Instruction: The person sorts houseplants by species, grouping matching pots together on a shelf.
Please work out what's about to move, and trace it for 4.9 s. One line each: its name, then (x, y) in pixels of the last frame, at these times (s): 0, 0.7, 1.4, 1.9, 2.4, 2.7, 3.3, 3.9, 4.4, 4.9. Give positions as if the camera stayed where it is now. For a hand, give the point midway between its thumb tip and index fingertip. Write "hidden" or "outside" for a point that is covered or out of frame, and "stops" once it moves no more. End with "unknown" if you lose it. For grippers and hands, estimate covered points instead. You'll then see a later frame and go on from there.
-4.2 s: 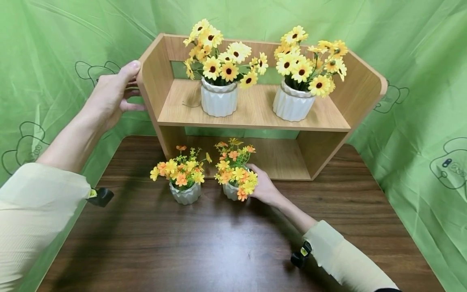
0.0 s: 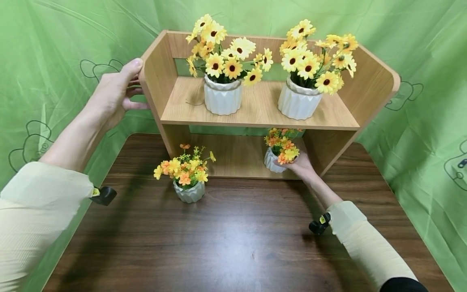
right hand: (283, 147) (284, 158) (289, 169) (288, 176) (283, 177) (272, 178) (246, 177) (225, 176) (211, 177) (200, 177)

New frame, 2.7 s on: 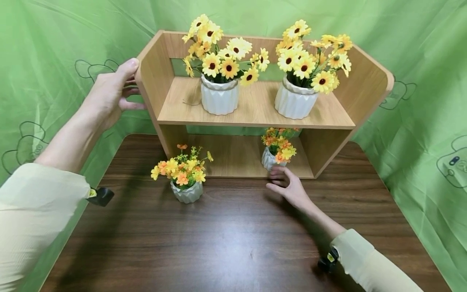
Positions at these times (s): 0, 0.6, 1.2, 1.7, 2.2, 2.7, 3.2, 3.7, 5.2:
small white pot with orange and yellow flowers: (185, 178) (185, 178) (185, 178) (185, 178) (185, 178) (185, 178) (184, 178) (184, 178) (202, 167)
right hand: (269, 178) (243, 177) (222, 176) (209, 177) (197, 177) (191, 179) (184, 183) (185, 183) (200, 171)

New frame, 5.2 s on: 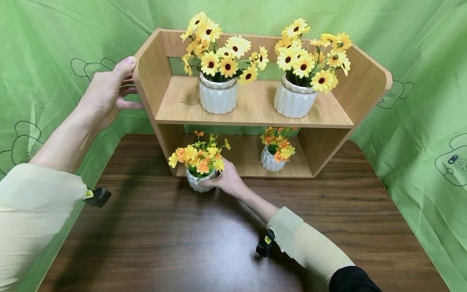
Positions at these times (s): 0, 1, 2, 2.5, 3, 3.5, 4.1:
small white pot with orange and yellow flowers: (201, 166) (210, 152) (214, 148) stops
left hand: (140, 63) (141, 65) (139, 64) (140, 64) (140, 63) (139, 65) (137, 75)
right hand: (199, 171) (210, 155) (214, 150) (214, 149) (214, 151) (220, 156) (229, 160)

